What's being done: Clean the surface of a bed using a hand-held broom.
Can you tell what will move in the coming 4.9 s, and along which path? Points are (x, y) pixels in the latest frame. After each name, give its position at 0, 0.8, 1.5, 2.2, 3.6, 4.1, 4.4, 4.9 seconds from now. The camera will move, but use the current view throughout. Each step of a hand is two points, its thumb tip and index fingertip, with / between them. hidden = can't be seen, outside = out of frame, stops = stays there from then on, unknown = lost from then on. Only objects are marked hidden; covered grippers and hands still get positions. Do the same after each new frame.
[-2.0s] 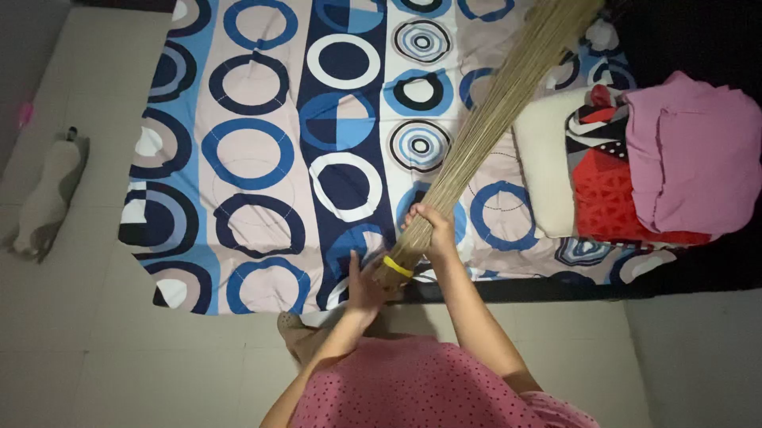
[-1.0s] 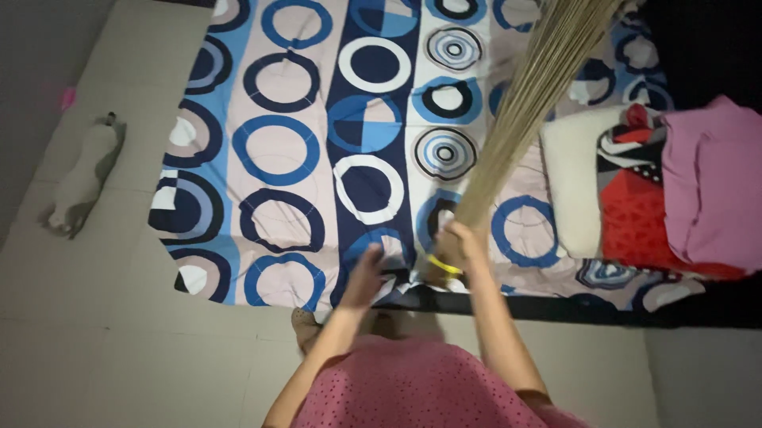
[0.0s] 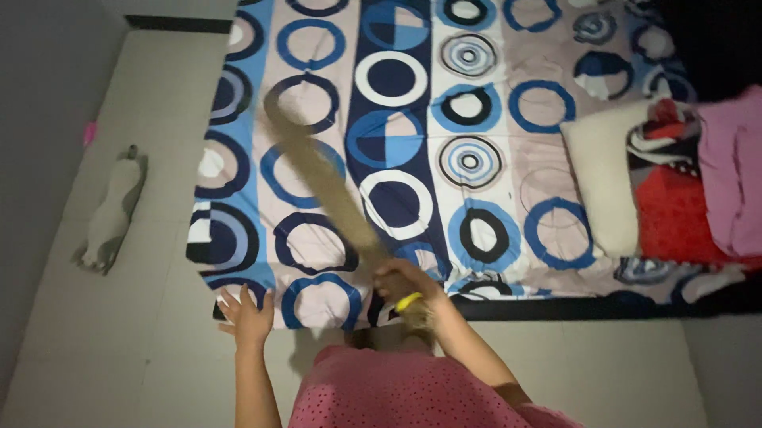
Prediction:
stick broom with yellow band: (339, 208) (465, 281) (524, 310) (513, 332) (352, 191) (271, 203) (353, 194) (491, 236)
left hand: (273, 292)/(244, 283) (293, 274)/(276, 257) (348, 319)/(322, 299) (370, 369)/(342, 352) (272, 279)/(247, 255) (258, 275)/(226, 261) (264, 260)/(237, 240) (319, 232)/(305, 204)
right hand: (393, 269)/(384, 269) (444, 331)/(442, 333) (537, 371)/(526, 368) (532, 390)/(523, 394) (348, 242)/(349, 243) (313, 249)/(313, 256) (367, 239)/(363, 245) (482, 286)/(478, 289)

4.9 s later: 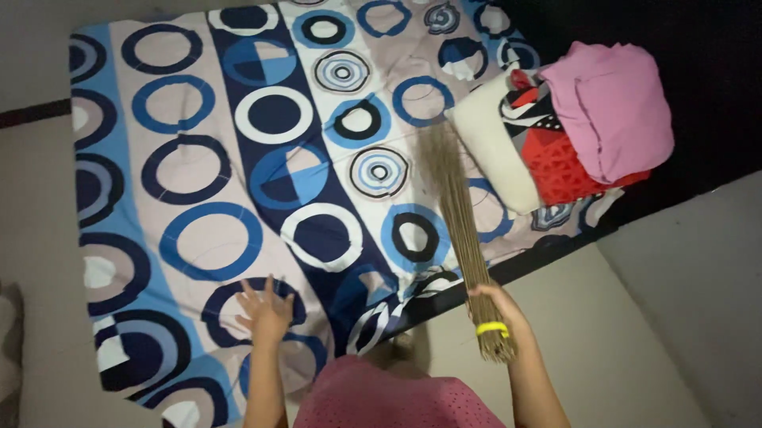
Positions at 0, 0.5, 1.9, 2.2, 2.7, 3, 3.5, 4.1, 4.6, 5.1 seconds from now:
stick broom with yellow band: (463, 238) (425, 223) (563, 133) (553, 173) (568, 122) (553, 181) (491, 180) (459, 202) (487, 242) (580, 248)
left hand: (295, 296)/(270, 273) (378, 288)/(348, 269) (402, 268)/(381, 249) (468, 229)/(446, 214) (494, 225)/(470, 215) (492, 238)/(468, 227) (459, 269)/(433, 262) (427, 289)/(400, 284) (444, 290)/(418, 279) (475, 302)/(452, 287)
right hand: (472, 289)/(469, 292) (446, 260)/(448, 266) (559, 222)/(574, 191) (571, 232)/(577, 199) (610, 212)/(613, 179) (593, 243)/(594, 217) (507, 217)/(506, 219) (512, 247)/(504, 255) (536, 291)/(527, 288) (605, 295)/(595, 286)

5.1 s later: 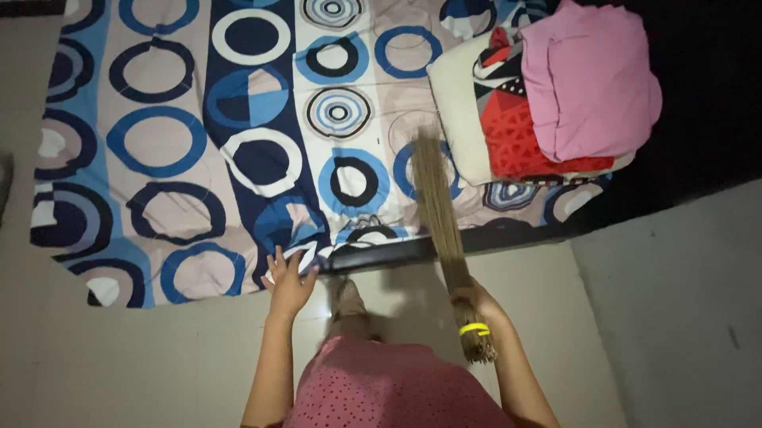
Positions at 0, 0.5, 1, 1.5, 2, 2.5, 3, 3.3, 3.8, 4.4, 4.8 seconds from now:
stick broom with yellow band: (448, 240) (408, 242) (382, 246) (363, 156) (217, 194) (354, 163) (242, 203) (318, 150) (253, 193) (190, 170) (117, 191)
left hand: (318, 271)/(301, 251) (289, 306)/(267, 288) (250, 297)/(226, 279) (180, 263)/(144, 242) (161, 268)/(130, 252) (187, 269)/(156, 257) (227, 256)/(199, 249) (227, 264)/(197, 259) (175, 260)/(142, 249) (88, 264)/(58, 258) (80, 268)/(57, 260)
right hand: (452, 293)/(454, 283) (431, 311)/(432, 290) (394, 301)/(395, 286) (348, 210)/(352, 205) (251, 240)/(251, 247) (350, 190)/(349, 196) (306, 234)/(302, 232) (353, 183)/(347, 197) (288, 224)/(288, 234) (203, 207)/(211, 213) (176, 233)/(175, 241)

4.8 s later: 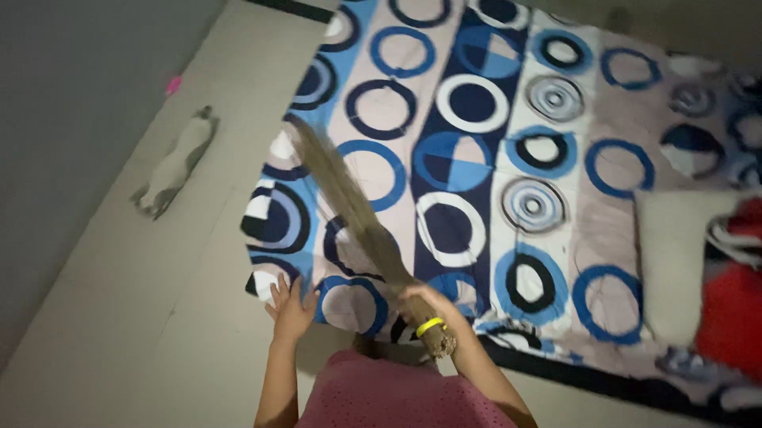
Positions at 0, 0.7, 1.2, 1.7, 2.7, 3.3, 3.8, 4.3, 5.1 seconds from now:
stick broom with yellow band: (367, 232) (599, 351) (522, 310) (618, 385) (437, 351) (430, 325) (346, 297) (512, 323) (581, 282)
left hand: (319, 293)/(300, 275) (362, 274)/(353, 247) (403, 321)/(388, 293) (430, 354)/(413, 323) (351, 357)/(333, 324) (276, 347)/(257, 317) (285, 344)/(268, 317) (344, 319)/(332, 290) (445, 299)/(430, 273)
right hand: (404, 293)/(396, 299) (563, 396)/(557, 396) (535, 378)/(524, 356) outside (444, 411)/(441, 396) (418, 373)/(416, 371) (364, 370)/(361, 355) (489, 356)/(483, 356) (582, 311)/(564, 314)

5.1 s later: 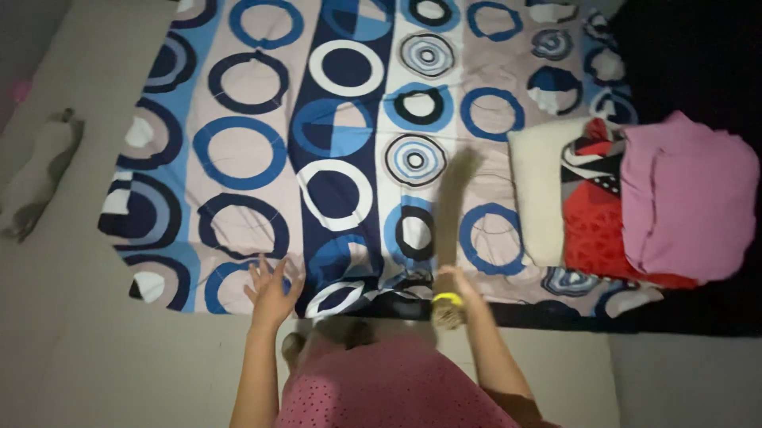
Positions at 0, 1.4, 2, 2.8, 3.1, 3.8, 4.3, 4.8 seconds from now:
stick broom with yellow band: (448, 235) (249, 182) (216, 205) (454, 247) (440, 245) (362, 227) (505, 285) (329, 302)
left hand: (303, 280)/(286, 257) (166, 241)/(133, 217) (161, 233)/(124, 204) (232, 239)/(212, 210) (271, 251)/(252, 224) (278, 266)/(249, 245) (293, 274)/(273, 244) (232, 335)/(206, 301)
right hand: (452, 262)/(439, 269) (276, 229)/(270, 220) (248, 249)/(251, 245) (443, 282)/(443, 284) (436, 287)/(432, 294) (406, 278)/(391, 278) (486, 332)/(486, 330) (328, 368)/(336, 332)

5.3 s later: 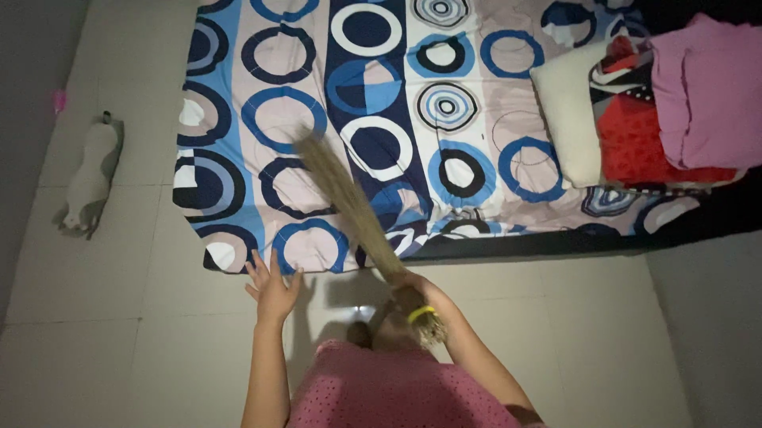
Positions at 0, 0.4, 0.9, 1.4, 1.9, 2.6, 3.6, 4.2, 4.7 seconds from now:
stick broom with yellow band: (367, 232) (498, 215) (490, 143) (546, 77) (595, 103) (659, 93) (617, 82) (669, 68) (719, 69)
left hand: (304, 273)/(273, 249) (318, 239)/(293, 215) (372, 185)/(346, 167) (405, 155)/(385, 139) (415, 150)/(398, 134) (513, 154)/(493, 137) (553, 167)/(529, 156) (534, 159)/(511, 144) (548, 154)/(525, 140)
right hand: (404, 277)/(397, 284) (503, 264)/(497, 264) (494, 180)/(488, 189) (531, 173)/(542, 156) (575, 197)/(609, 160) (663, 180)/(686, 142) (657, 171)/(669, 156) (677, 173)/(697, 144) (714, 156)/(741, 122)

